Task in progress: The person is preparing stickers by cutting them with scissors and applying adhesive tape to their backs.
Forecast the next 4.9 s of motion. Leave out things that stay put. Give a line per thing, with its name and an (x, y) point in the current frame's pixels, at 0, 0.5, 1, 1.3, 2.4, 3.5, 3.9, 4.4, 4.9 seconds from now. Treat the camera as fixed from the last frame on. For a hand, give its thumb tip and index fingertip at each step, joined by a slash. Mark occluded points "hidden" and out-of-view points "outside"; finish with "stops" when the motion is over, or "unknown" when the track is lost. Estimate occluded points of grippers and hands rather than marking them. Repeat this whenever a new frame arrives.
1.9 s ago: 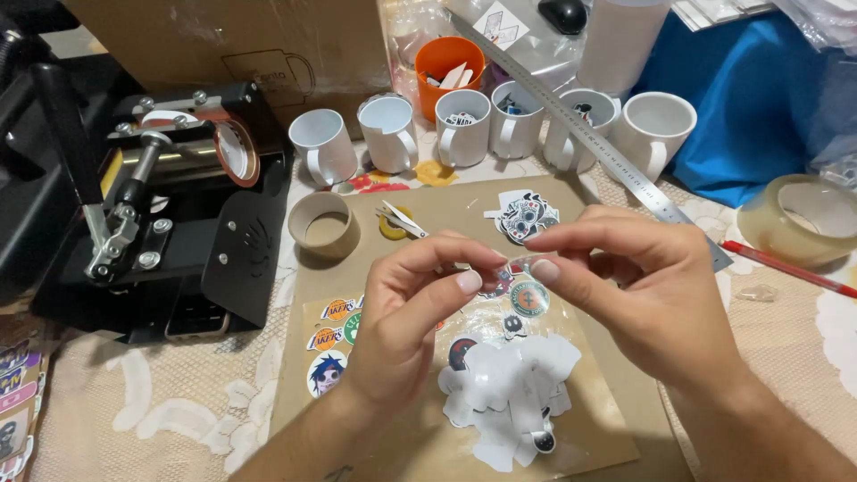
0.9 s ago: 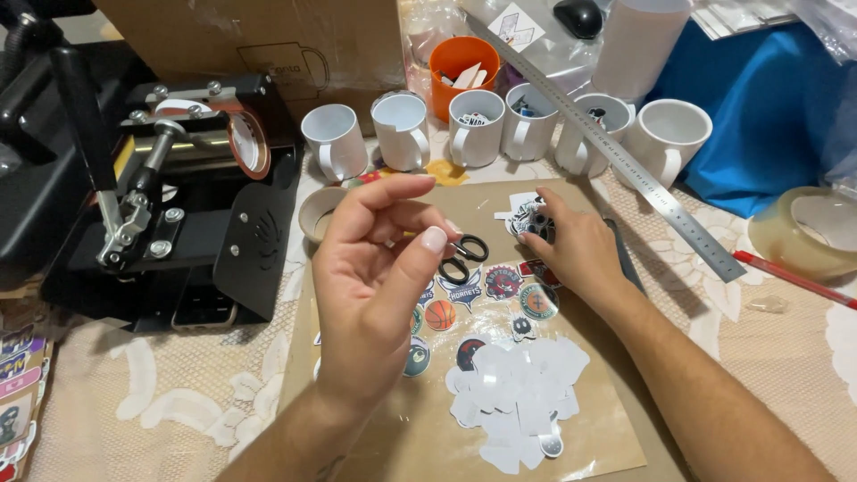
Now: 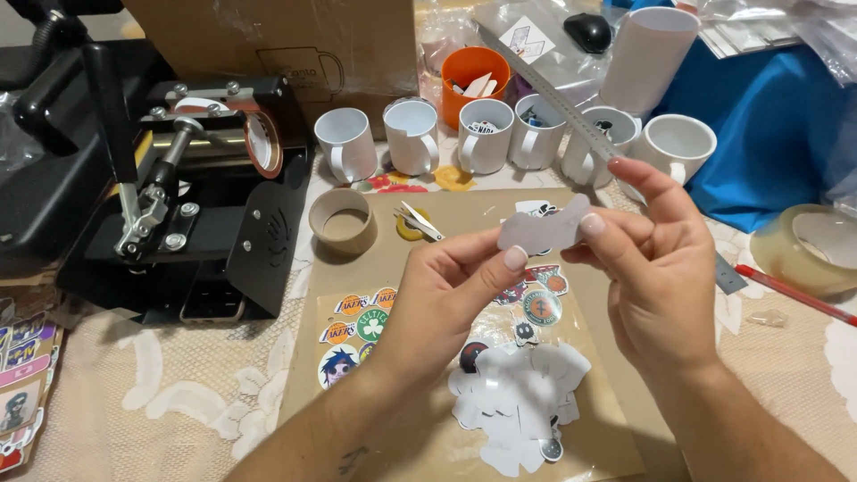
black-handled scissors: (426, 225) (426, 225) (426, 225) (426, 225) (426, 225) (426, 225) (405, 210) (389, 168) (380, 193)
long curved sticker: (544, 229) (534, 240) (538, 250) (530, 253) (508, 260) hidden hidden hidden hidden
left hand: (520, 258)/(538, 227) (511, 254)/(540, 243) (532, 275)/(552, 246) (531, 275)/(545, 249) (536, 276)/(507, 266) (341, 299)/(351, 284) (335, 292)/(344, 281) (347, 297)/(355, 287) (346, 293)/(357, 282)
right hand: (590, 218)/(614, 168) (552, 271)/(554, 269) (552, 261)/(562, 262) (544, 265)/(554, 264) (551, 266)/(553, 272) (508, 332)/(512, 315) (431, 252)/(451, 242) (424, 227)/(441, 232) (414, 245)/(432, 237)

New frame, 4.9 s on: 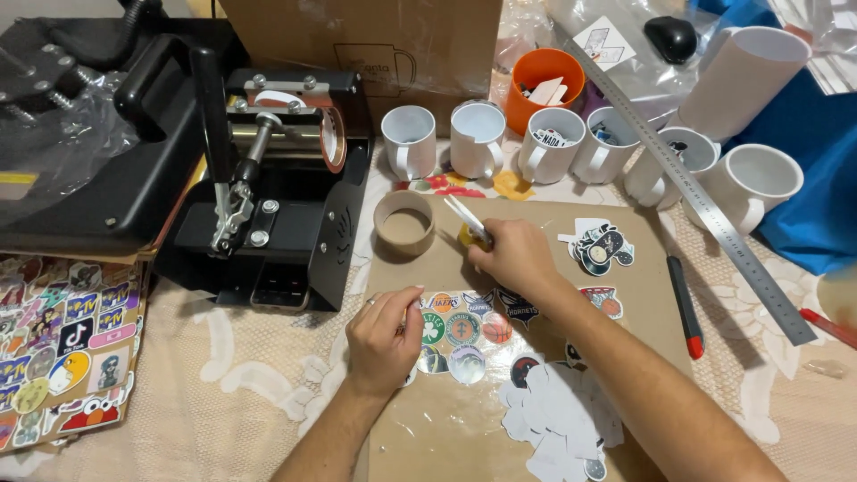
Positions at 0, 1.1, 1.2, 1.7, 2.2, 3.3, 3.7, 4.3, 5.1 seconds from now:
black-handled scissors: (477, 228) outside outside outside (842, 318) (616, 307) (628, 370) (646, 344) (675, 301)
small yellow tape roll: (473, 237) (585, 298) (586, 294) (589, 291) (588, 284) (540, 284) (535, 285) (529, 293) (530, 298)
left hand: (414, 300)/(425, 291) (555, 281)/(569, 274) (552, 286)/(564, 275) (547, 282)/(552, 283) (549, 272)/(563, 232) (510, 251)/(519, 250) (507, 234)/(517, 233) (523, 240)/(531, 237) (526, 250)/(538, 245)
right hand: (471, 250)/(489, 244) (588, 333)/(585, 314) (587, 332)/(588, 309) (588, 329)/(597, 312) (584, 326)/(591, 304) (526, 320)/(525, 313) (563, 341)/(548, 335) unknown

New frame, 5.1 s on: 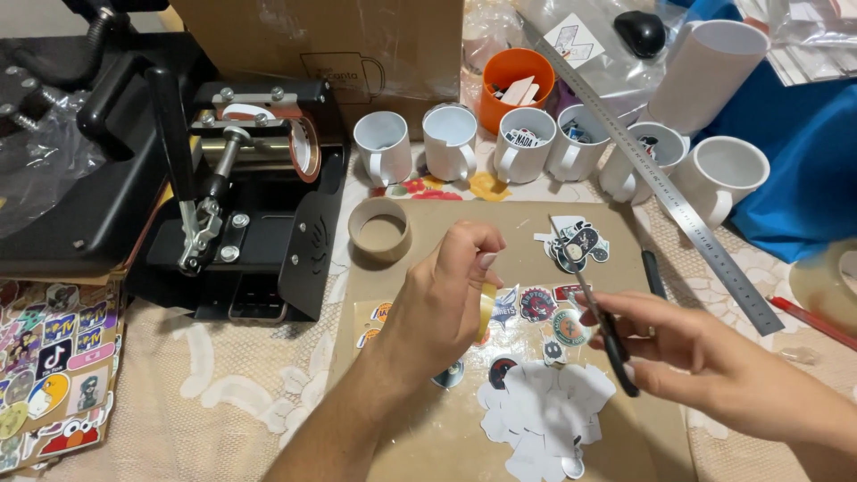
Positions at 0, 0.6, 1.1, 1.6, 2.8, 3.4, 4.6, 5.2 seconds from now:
black-handled scissors: (596, 315) (632, 339) (633, 332) (641, 341) (628, 336) (633, 324) (624, 266) (533, 298)
small yellow tape roll: (485, 308) (494, 320) (492, 319) (491, 317) (498, 322) (507, 307) (495, 284) (495, 293)
left hand: (480, 260)/(492, 253) (494, 273)/(505, 265) (492, 272)/(504, 268) (492, 269)/(501, 264) (499, 271)/(509, 265) (520, 279)/(491, 180) (498, 255)/(455, 158) (495, 255)/(461, 170)
right hand: (623, 364)/(584, 306) (626, 404)/(617, 364) (629, 396)/(626, 357) (636, 406)/(625, 365) (626, 400)/(615, 354) (629, 383)/(620, 346) (577, 315)/(610, 280) (483, 319)/(520, 319)

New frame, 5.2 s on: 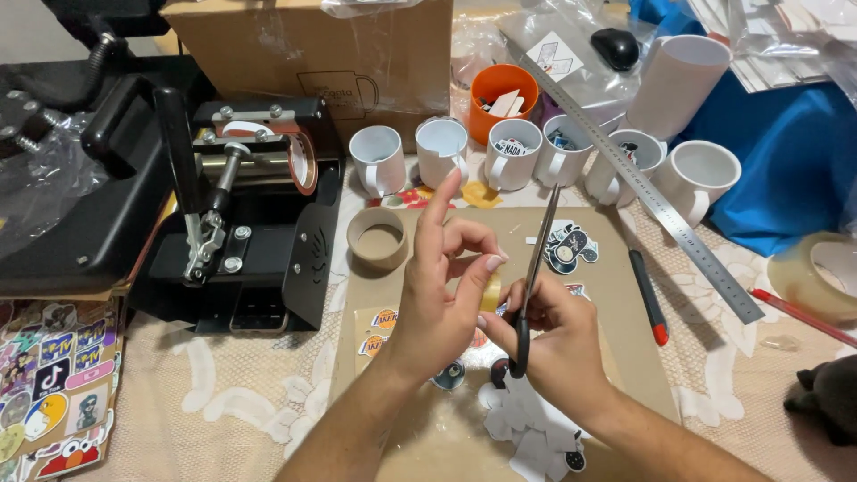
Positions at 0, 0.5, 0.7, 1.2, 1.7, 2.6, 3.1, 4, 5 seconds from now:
black-handled scissors: (526, 297) (516, 298) (549, 332) (599, 329) (588, 318) (588, 307) (605, 305) (542, 278) (466, 242)
small yellow tape roll: (490, 293) (477, 287) (467, 296) (474, 300) (475, 296) (481, 268) (480, 268) (463, 259) (417, 200)
left hand: (489, 256)/(454, 178) (461, 247)/(408, 193) (457, 240)/(387, 173) (477, 250)/(411, 176) (471, 248)/(411, 176) (475, 252)/(399, 148) (471, 250)/(376, 148) (457, 234)/(348, 144) (455, 242)/(357, 149)
right hand: (479, 319)/(514, 317) (483, 322)/(497, 315) (518, 376)/(534, 350) (589, 395)/(584, 354) (582, 380)/(576, 339) (585, 366)/(595, 335) (599, 366)/(608, 317) (542, 318)/(571, 294) (554, 263)/(578, 261)

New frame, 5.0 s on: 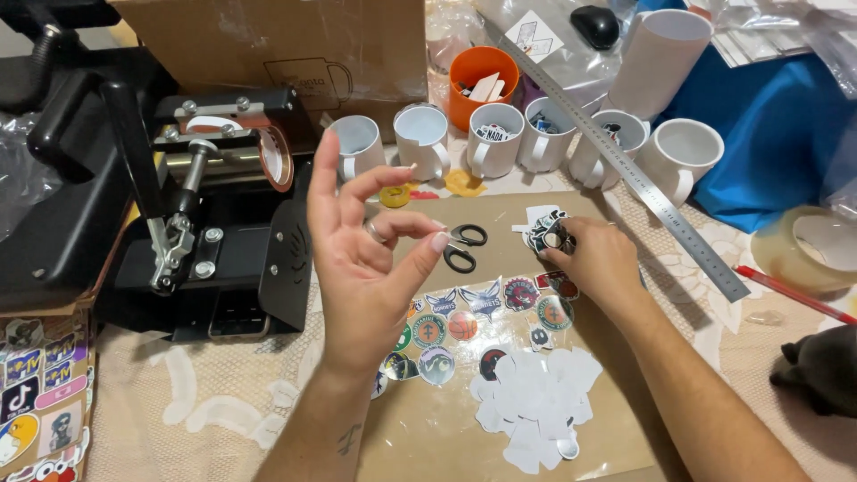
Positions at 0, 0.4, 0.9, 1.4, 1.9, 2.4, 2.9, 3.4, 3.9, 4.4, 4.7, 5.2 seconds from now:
oval sticker: (553, 236) (554, 213) (553, 221) (564, 224) (581, 224) (532, 245) (507, 308) hidden hidden hidden hidden hidden
left hand: (442, 237)/(330, 140) (483, 265)/(399, 157) (518, 314)/(388, 213) (528, 322)/(392, 218) (530, 316)/(405, 221) (508, 277)/(348, 192) (451, 244)/(352, 163) (507, 294)/(457, 186) (503, 287)/(453, 183) (431, 250)/(315, 172) (434, 259)/(319, 175) (499, 264)/(410, 171)
right hand: (544, 251)/(568, 247) (561, 216)/(553, 211) (565, 251)/(522, 236) (575, 255)/(531, 256) (564, 251)/(540, 242) (535, 263)/(498, 259) (521, 308)/(493, 311) (556, 301)/(552, 263) (560, 290)/(558, 257) (610, 231)/(615, 209) (544, 266)/(562, 216) (563, 251)/(582, 209)

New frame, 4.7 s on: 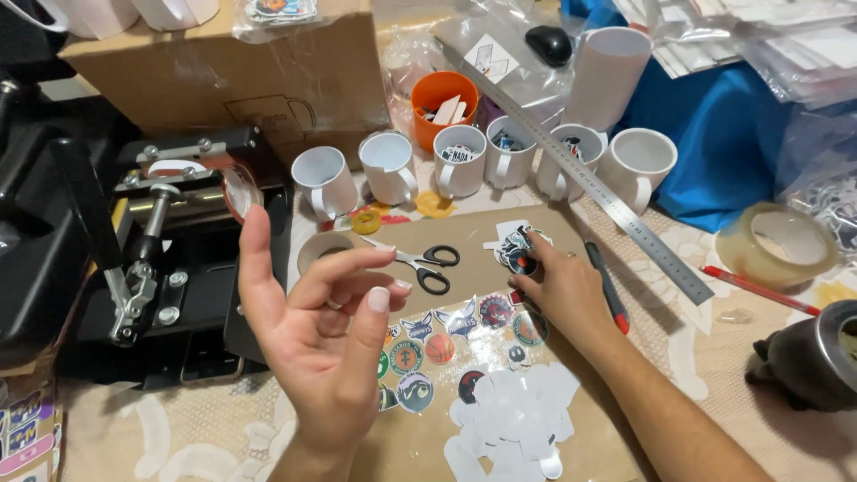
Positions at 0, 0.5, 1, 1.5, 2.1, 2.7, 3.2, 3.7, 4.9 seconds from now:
small rounded sticker: (522, 241) (508, 257) (475, 283) (477, 280) (485, 277) (471, 378) (463, 355) stops
round vinyl record sticker: (521, 261) (521, 261) (521, 261) (521, 261) (521, 261) (521, 261) (521, 261) (521, 261) (499, 262)
left hand: (376, 289)/(256, 216) (446, 288)/(354, 202) (456, 288)/(396, 217) (456, 300)/(397, 217) (466, 303)/(407, 227) (413, 297)/(437, 252) (449, 322)/(482, 301) (395, 274)/(369, 209) (473, 281)/(476, 247)
right hand: (516, 277)/(530, 227) (525, 264)/(542, 220) (525, 296)/(521, 287) (495, 296)/(497, 296) (489, 280)/(496, 255) (487, 375)/(485, 371) (514, 305)/(509, 283) (551, 242)/(561, 204) (524, 263)/(539, 221)

